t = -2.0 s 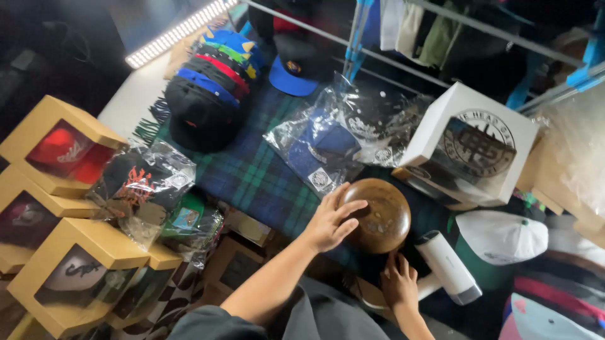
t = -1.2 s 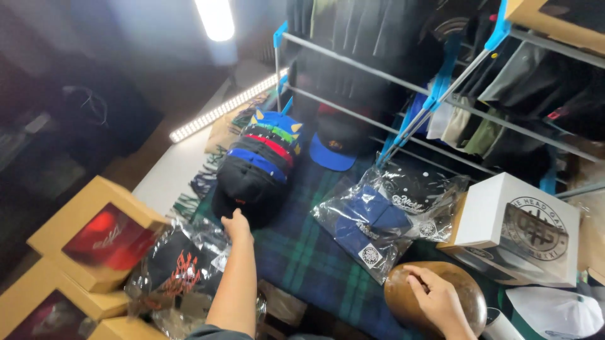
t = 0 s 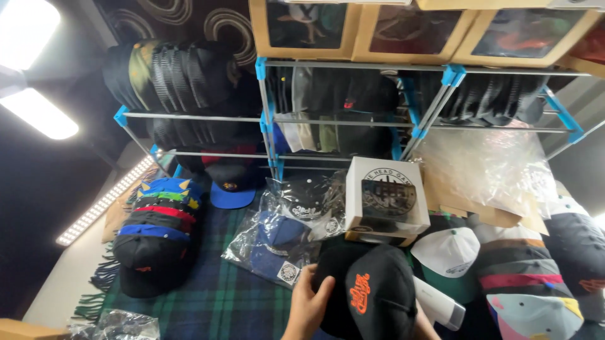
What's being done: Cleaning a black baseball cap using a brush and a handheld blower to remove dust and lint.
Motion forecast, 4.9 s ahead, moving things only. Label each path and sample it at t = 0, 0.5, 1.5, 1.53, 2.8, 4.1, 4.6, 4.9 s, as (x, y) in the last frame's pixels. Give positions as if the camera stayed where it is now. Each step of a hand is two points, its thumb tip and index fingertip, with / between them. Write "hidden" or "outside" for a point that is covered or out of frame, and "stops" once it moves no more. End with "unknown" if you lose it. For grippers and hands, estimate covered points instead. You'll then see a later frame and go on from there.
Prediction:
black baseball cap with orange logo: (367, 288) (335, 281) (348, 296) (349, 296) (350, 296) (345, 289) (342, 300) (345, 299)
wooden hand brush: (391, 330) (391, 330) (391, 330) (391, 330) (383, 295) (302, 320) (359, 249) (395, 301)
left hand: (331, 278)/(325, 270) (299, 275)/(290, 270) (326, 330)/(324, 325) (321, 324)/(317, 313) (328, 275)/(321, 256) (318, 333)/(316, 315) (312, 327)/(316, 320) (315, 329)/(313, 321)
right hand: (388, 308)/(381, 288) (382, 276)/(378, 267) (373, 267)/(368, 257) (377, 270)/(371, 260) (395, 323)/(393, 304) (319, 305)/(325, 309) (375, 264)/(370, 250) (404, 320)/(402, 308)

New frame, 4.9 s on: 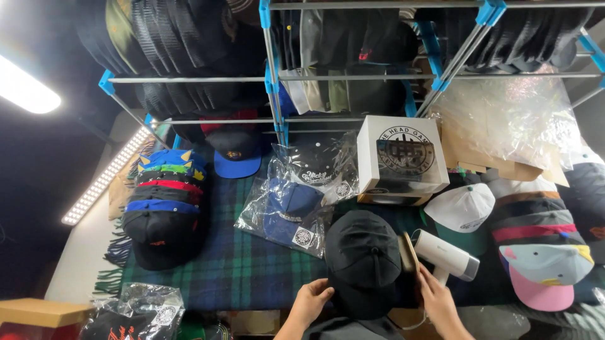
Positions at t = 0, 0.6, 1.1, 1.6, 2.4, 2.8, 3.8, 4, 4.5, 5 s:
black baseball cap with orange logo: (363, 260) (363, 259) (363, 259) (365, 256) (361, 257) (365, 247) (363, 255) (360, 255) (364, 261) (364, 261)
wooden hand brush: (410, 258) (403, 295) (396, 316) (374, 303) (378, 247) (345, 296) (418, 254) (429, 248) (411, 253) (411, 265)
left hand: (333, 289)/(330, 281) (334, 290)/(329, 288) (337, 290)/(341, 285) (330, 285)/(331, 285) (332, 290)/(332, 285) (337, 301)/(339, 293) (340, 287)/(340, 279) (338, 286)/(338, 278) (347, 257)/(337, 230) (366, 263)/(360, 237)
right hand: (421, 276)/(418, 265) (404, 318)/(402, 302) outside/(398, 322) (377, 318)/(370, 302) (382, 251)/(369, 240) (341, 245)/(347, 243) unknown

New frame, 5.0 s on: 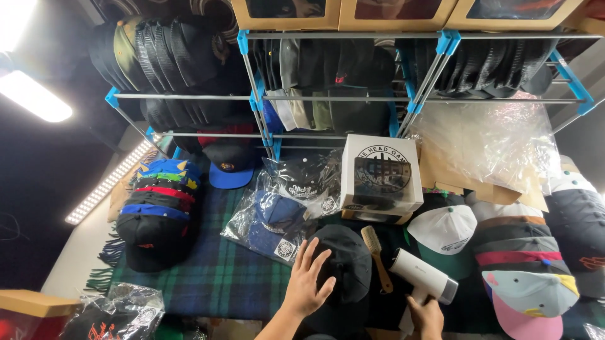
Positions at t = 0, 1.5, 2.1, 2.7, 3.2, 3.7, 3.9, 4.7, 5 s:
black baseball cap with orange logo: (341, 271) (341, 271) (341, 271) (341, 271) (341, 271) (336, 256) (338, 256) (339, 291) (339, 281)
white handheld blower: (423, 278) (284, 241) (173, 289) (133, 296) (91, 282) (60, 336) outside (209, 293) (223, 243)
left hand: (334, 277)/(330, 252) (339, 280)/(313, 243) (311, 283)/(301, 261) (302, 299)/(300, 278) (294, 293)/(298, 284) (296, 284)/(297, 288) (302, 286)/(303, 290) (301, 281)/(302, 286) (302, 281)/(303, 286)
right hand: (408, 294)/(424, 301) (379, 247)/(374, 228) (316, 246)/(299, 228) (301, 253)/(294, 241) (307, 251)/(299, 238) (320, 303)/(306, 286) (331, 309)/(320, 295) (341, 282)/(329, 252) (342, 256)/(340, 226)

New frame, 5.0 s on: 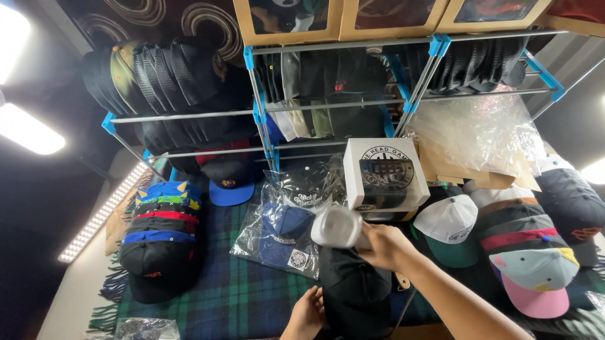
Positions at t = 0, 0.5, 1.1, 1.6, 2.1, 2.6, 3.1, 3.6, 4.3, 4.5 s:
black baseball cap with orange logo: (356, 283) (356, 277) (357, 280) (356, 279) (355, 273) (347, 291) (356, 283) (356, 276) stops
wooden hand brush: (402, 280) (402, 280) (402, 280) (402, 280) (402, 280) (402, 280) (402, 280) (402, 280) (402, 280) (402, 244)
white handheld blower: (339, 229) (425, 247) (446, 295) (424, 339) outside (377, 273) (375, 225) (441, 285) (441, 276) (441, 276)
left hand: (318, 288)/(321, 293) (317, 288)/(321, 290) (320, 288)/(337, 288) (322, 287)/(341, 294) (317, 290)/(341, 301) (312, 292)/(321, 301) (325, 298)/(328, 295) (335, 307)/(333, 303) (333, 316)/(324, 318) (326, 300)/(322, 297)
right hand: (362, 256)/(355, 227) (429, 275)/(435, 277) (445, 325)/(450, 339) outside outside (382, 303)/(390, 300) (380, 253)/(388, 252) (430, 300)/(433, 302) (410, 283)/(412, 276) (392, 283)/(388, 265)

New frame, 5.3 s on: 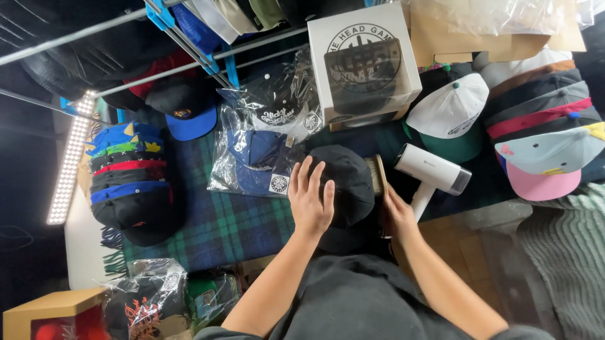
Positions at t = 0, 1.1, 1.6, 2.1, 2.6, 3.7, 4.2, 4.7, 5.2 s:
wooden hand brush: (379, 181) (393, 219) (371, 162) (354, 147) (314, 174) (298, 150) (385, 219) (391, 198) (382, 166)
left hand: (330, 182)/(323, 164) (331, 180)/(323, 163) (330, 182)/(322, 163) (304, 180)/(300, 164) (299, 204)/(295, 189) (319, 230)/(320, 225) (318, 227)/(318, 228) (323, 228)/(320, 222) (326, 231)/(324, 227)
right hand: (379, 214)/(383, 188) (410, 228)/(405, 216) (383, 178)/(381, 164) (380, 161)/(374, 146) (349, 170)/(346, 165) (313, 141)/(314, 139) (404, 235)/(399, 217) (405, 215)/(401, 196) (385, 191)/(387, 171)

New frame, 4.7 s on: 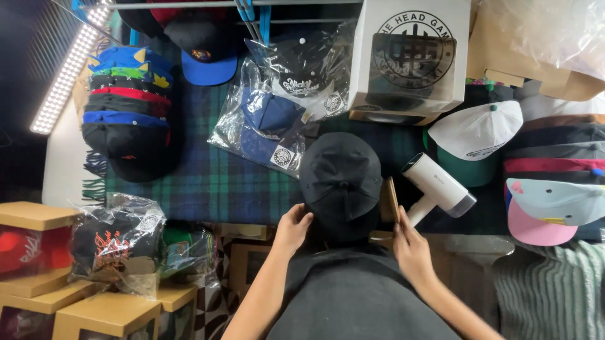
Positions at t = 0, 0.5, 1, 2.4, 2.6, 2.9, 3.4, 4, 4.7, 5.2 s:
wooden hand brush: (391, 203) (389, 167) (386, 190) (351, 228) (364, 213) (375, 205) (386, 183) (376, 145) (353, 175) (319, 163)
left hand: (313, 213)/(312, 206) (316, 217)/(314, 213) (313, 216)/(311, 215) (339, 225)/(336, 225) (337, 225)/(335, 225) (339, 226)/(336, 228) (340, 220)/(329, 227) (316, 217)/(314, 213) (304, 199)/(293, 175) (298, 201)/(293, 182)
right hand: (397, 223)/(399, 203) (385, 194)/(393, 175) (375, 213)/(390, 199) (345, 247)/(363, 230) (348, 236)/(370, 221) (363, 219)/(380, 206) (383, 203)/(388, 184) (389, 170)/(386, 150) (378, 190)/(373, 180) (363, 168)/(344, 163)

